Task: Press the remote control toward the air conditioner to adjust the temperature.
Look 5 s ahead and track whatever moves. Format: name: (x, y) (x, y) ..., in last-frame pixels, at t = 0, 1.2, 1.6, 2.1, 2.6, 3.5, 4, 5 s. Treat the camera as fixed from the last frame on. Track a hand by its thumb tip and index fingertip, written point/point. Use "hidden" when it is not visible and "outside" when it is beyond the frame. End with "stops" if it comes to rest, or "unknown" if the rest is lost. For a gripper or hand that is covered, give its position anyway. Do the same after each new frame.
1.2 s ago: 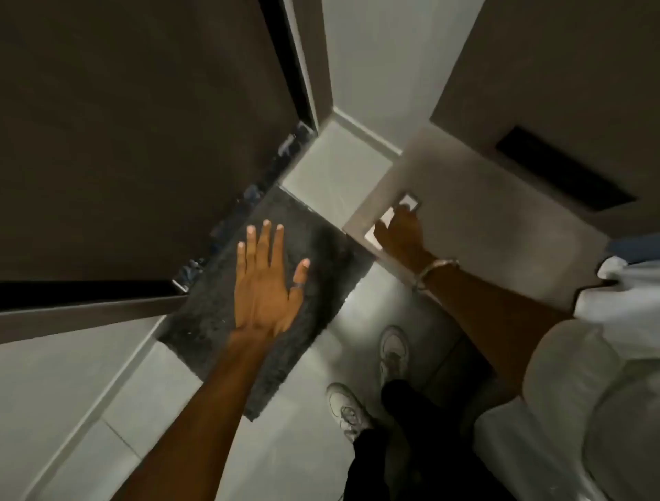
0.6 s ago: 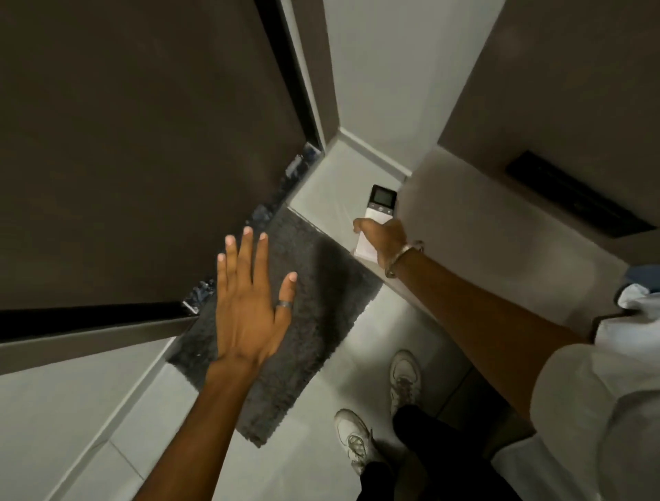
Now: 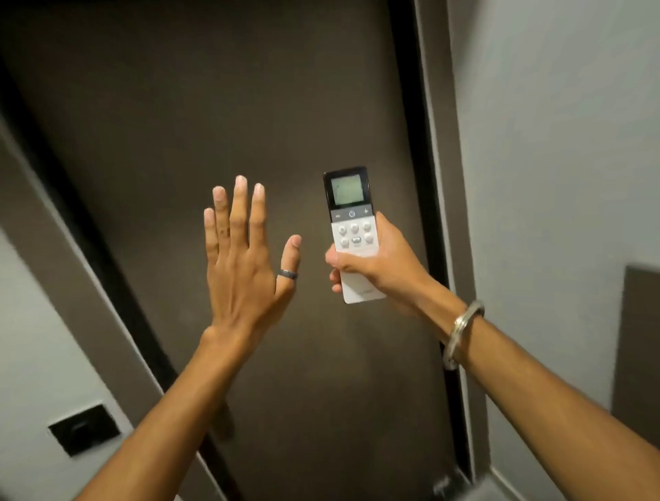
white air conditioner remote control: (355, 236) (237, 110) (244, 110) (239, 117) (246, 119) (268, 126) (250, 124) (252, 126)
left hand: (290, 236)/(249, 188) (128, 139)/(34, 62) (134, 139)/(42, 59) (132, 139)/(36, 57) (134, 140)/(38, 59) (143, 141)/(52, 61) (151, 146)/(64, 66) (150, 150)/(66, 74)
right hand: (331, 264)/(346, 237) (221, 96)/(217, 101) (229, 97)/(223, 103) (229, 103)/(220, 107) (232, 108)/(226, 114) (269, 72)/(241, 121) (254, 63)/(230, 117) (254, 70)/(232, 124)

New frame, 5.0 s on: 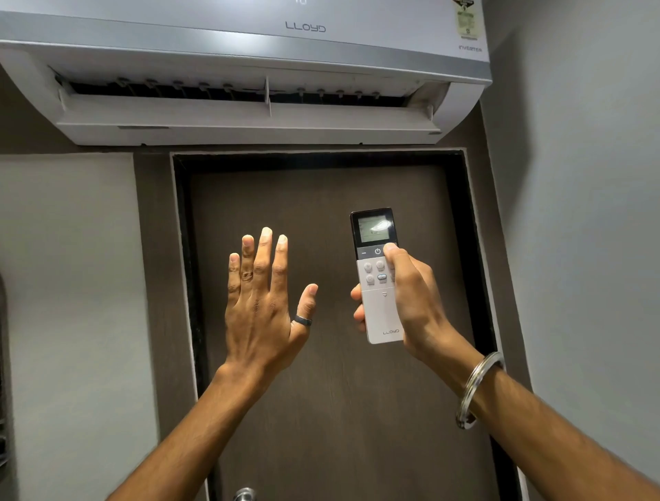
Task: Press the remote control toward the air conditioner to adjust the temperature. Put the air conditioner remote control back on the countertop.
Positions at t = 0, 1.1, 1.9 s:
white air conditioner remote control: (379, 276) (387, 273) outside
left hand: (309, 282)/(275, 236) (312, 279)/(279, 234) outside
right hand: (387, 245)/(365, 272) (391, 243)/(372, 267) outside

